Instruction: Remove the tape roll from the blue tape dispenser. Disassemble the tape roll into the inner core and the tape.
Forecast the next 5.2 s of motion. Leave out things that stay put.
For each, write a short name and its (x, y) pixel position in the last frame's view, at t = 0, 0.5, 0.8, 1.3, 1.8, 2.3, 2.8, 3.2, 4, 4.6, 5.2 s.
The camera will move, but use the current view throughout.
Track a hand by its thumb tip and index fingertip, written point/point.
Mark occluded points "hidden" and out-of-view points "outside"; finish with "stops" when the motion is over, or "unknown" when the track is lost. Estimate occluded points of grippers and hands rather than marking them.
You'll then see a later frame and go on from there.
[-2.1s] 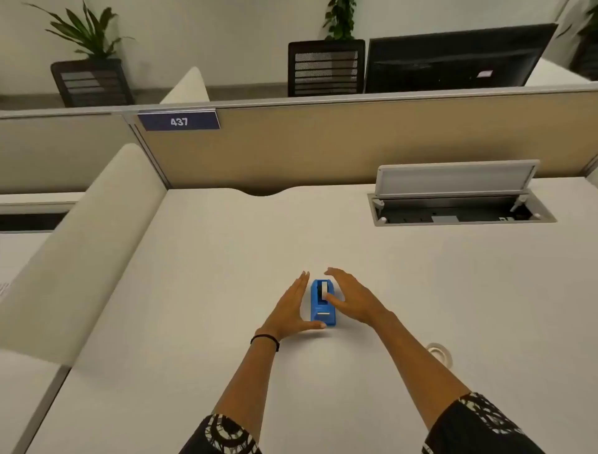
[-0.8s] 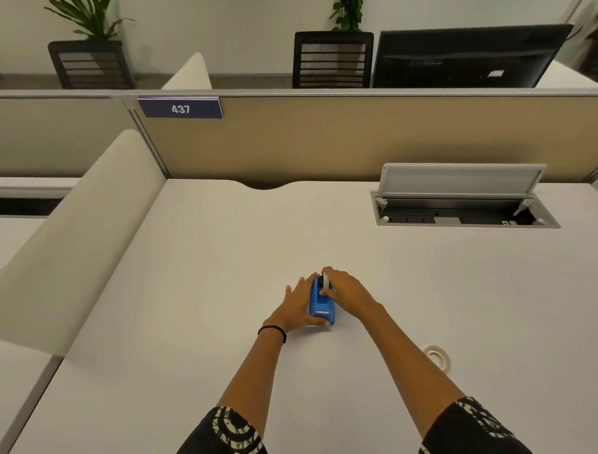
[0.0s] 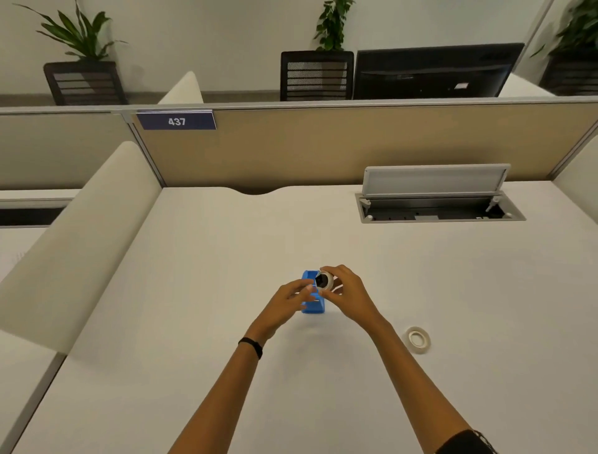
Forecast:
small thin tape roll: (324, 280) (331, 302) (334, 312) (341, 310) (343, 299) (339, 298) (338, 304) (343, 309) (349, 330) (353, 334) (368, 335)
black plastic inner core: (321, 280) (330, 301) (332, 310) (340, 309) (342, 299) (338, 297) (336, 304) (342, 308) (347, 327) (351, 330) (351, 333)
left hand: (313, 284)/(318, 281) (322, 295)/(329, 293) (324, 304)/(326, 300) (334, 301)/(332, 296) (337, 294)/(338, 288) (333, 291)/(333, 286) (331, 297)/(329, 292) (337, 301)/(337, 296) (337, 322)/(344, 317) (344, 326)/(351, 323) (348, 332)/(349, 324)
right hand: (319, 289)/(321, 271) (325, 310)/(325, 286) (332, 307)/(329, 296) (341, 303)/(336, 296) (344, 296)/(340, 289) (340, 295)/(337, 289) (338, 301)/(337, 295) (344, 304)/(344, 298) (350, 324)/(353, 318) (354, 329)/(357, 326) (360, 333)/(356, 325)

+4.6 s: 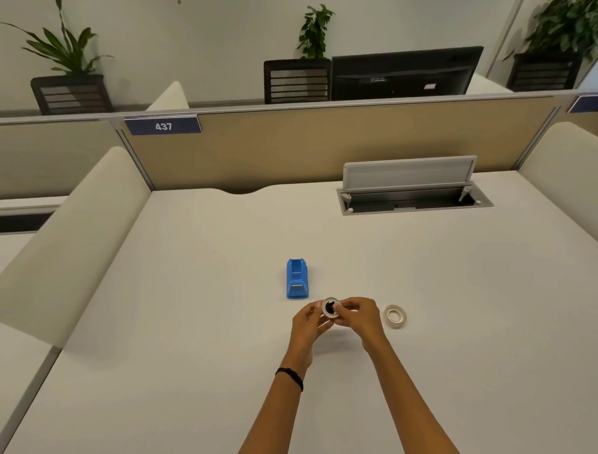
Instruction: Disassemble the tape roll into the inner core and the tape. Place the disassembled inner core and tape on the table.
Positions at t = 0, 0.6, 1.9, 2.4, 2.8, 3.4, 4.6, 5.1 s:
small thin tape roll: (331, 307) (343, 306) (373, 281) (371, 276) (370, 271) (361, 253) stops
black plastic inner core: (331, 307) (330, 309) (332, 313) (333, 312) (334, 309) (332, 308) (329, 315) (328, 322)
larger clear tape roll: (394, 316) (394, 316) (394, 316) (394, 316) (394, 316) (394, 316) (393, 317) (382, 311)
left hand: (324, 304)/(331, 301) (328, 309)/(329, 301) (329, 313)/(330, 307) (336, 319)/(334, 310) (338, 319)/(336, 309) (336, 318)/(334, 310) (325, 316)/(327, 310) (326, 320)/(325, 312)
right hand: (334, 307)/(337, 305) (339, 310)/(336, 303) (374, 276)/(374, 280) (373, 274)/(372, 273) (372, 270)/(372, 268) (369, 257)/(370, 256) (385, 330)/(395, 309) (376, 319)/(381, 300)

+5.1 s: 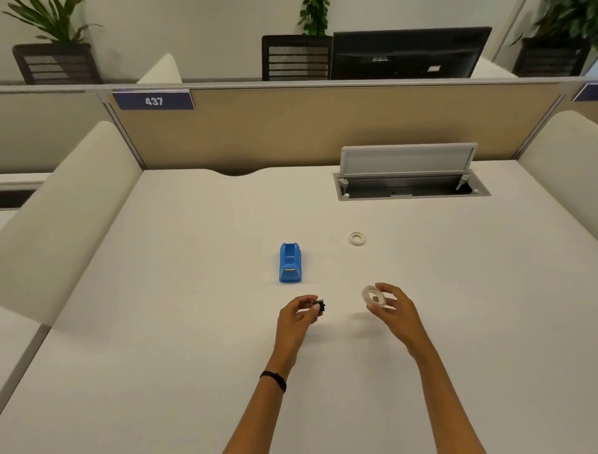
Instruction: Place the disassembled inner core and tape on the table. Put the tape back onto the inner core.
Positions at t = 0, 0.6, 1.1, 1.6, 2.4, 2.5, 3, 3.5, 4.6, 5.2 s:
black plastic inner core: (320, 306) (329, 297) (327, 287) (317, 279) (300, 280) (297, 279) (283, 275) (215, 233) stops
larger clear tape roll: (374, 297) (336, 304) (329, 287) (319, 275) (298, 274) (296, 274) (290, 284) (271, 294) (260, 265) (247, 246)
left hand: (317, 305)/(317, 297) (326, 295)/(325, 285) (322, 282)/(321, 275) (313, 274)/(312, 268) (293, 273)/(301, 270) (301, 277)/(305, 270) (300, 277)/(300, 278) (278, 288)/(279, 286) (258, 268)/(258, 268) (246, 248)/(249, 245)
right hand: (367, 305)/(374, 286) (329, 313)/(333, 282) (320, 298)/(325, 268) (312, 285)/(316, 263) (295, 280)/(294, 259) (293, 282)/(289, 267) (330, 262)/(321, 261) (295, 276)/(288, 275) (265, 254)/(253, 259) (250, 243)/(244, 238)

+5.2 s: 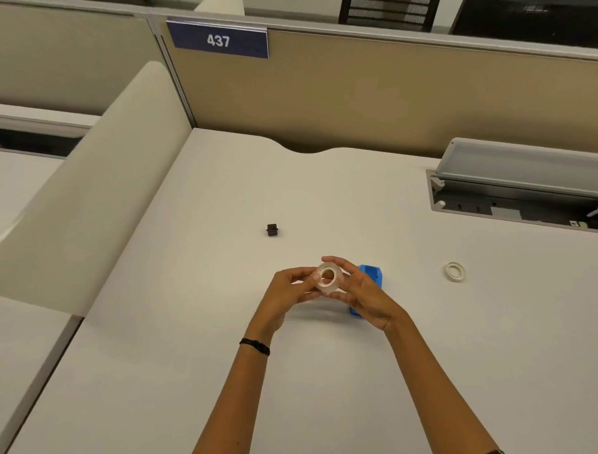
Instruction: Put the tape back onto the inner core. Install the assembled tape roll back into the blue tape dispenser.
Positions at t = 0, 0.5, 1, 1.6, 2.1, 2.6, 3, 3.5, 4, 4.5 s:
black plastic inner core: (272, 229) (275, 230) (348, 296) hidden hidden (391, 292) (368, 274) stops
larger clear tape roll: (328, 278) (336, 261) (362, 298) (401, 345) (404, 357) (399, 295) (373, 274) stops
left hand: (321, 274)/(325, 269) (275, 234)/(279, 223) (344, 293)/(346, 294) (396, 338)/(399, 334) (396, 354)/(401, 349) (369, 328)/(359, 291) (378, 323)/(357, 265) (376, 316)/(362, 262) stops
right hand: (330, 271)/(319, 258) (339, 253)/(329, 244) (357, 299)/(355, 283) (393, 362)/(398, 325) (393, 371)/(400, 339) (390, 300)/(392, 281) (367, 282)/(369, 264) (366, 277)/(366, 264) (368, 274)/(367, 267) (369, 279)/(367, 265)

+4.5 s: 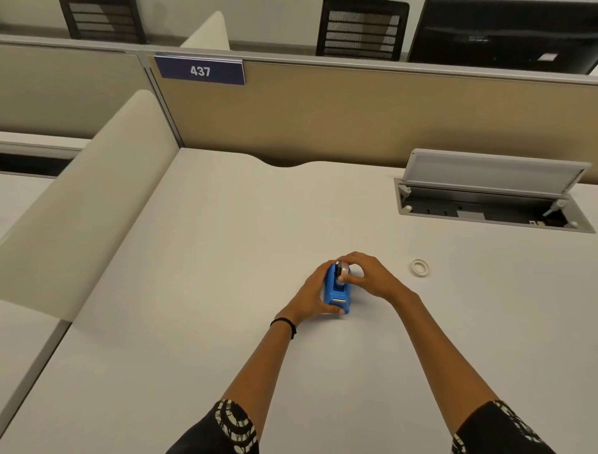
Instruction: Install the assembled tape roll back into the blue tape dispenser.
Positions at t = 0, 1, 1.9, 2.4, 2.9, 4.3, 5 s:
right hand: (338, 276)/(337, 264) (335, 273)/(334, 264) (343, 286)/(344, 273) (344, 280)/(343, 278) (344, 291)/(344, 287) (340, 320)/(344, 311) (341, 324)/(343, 312)

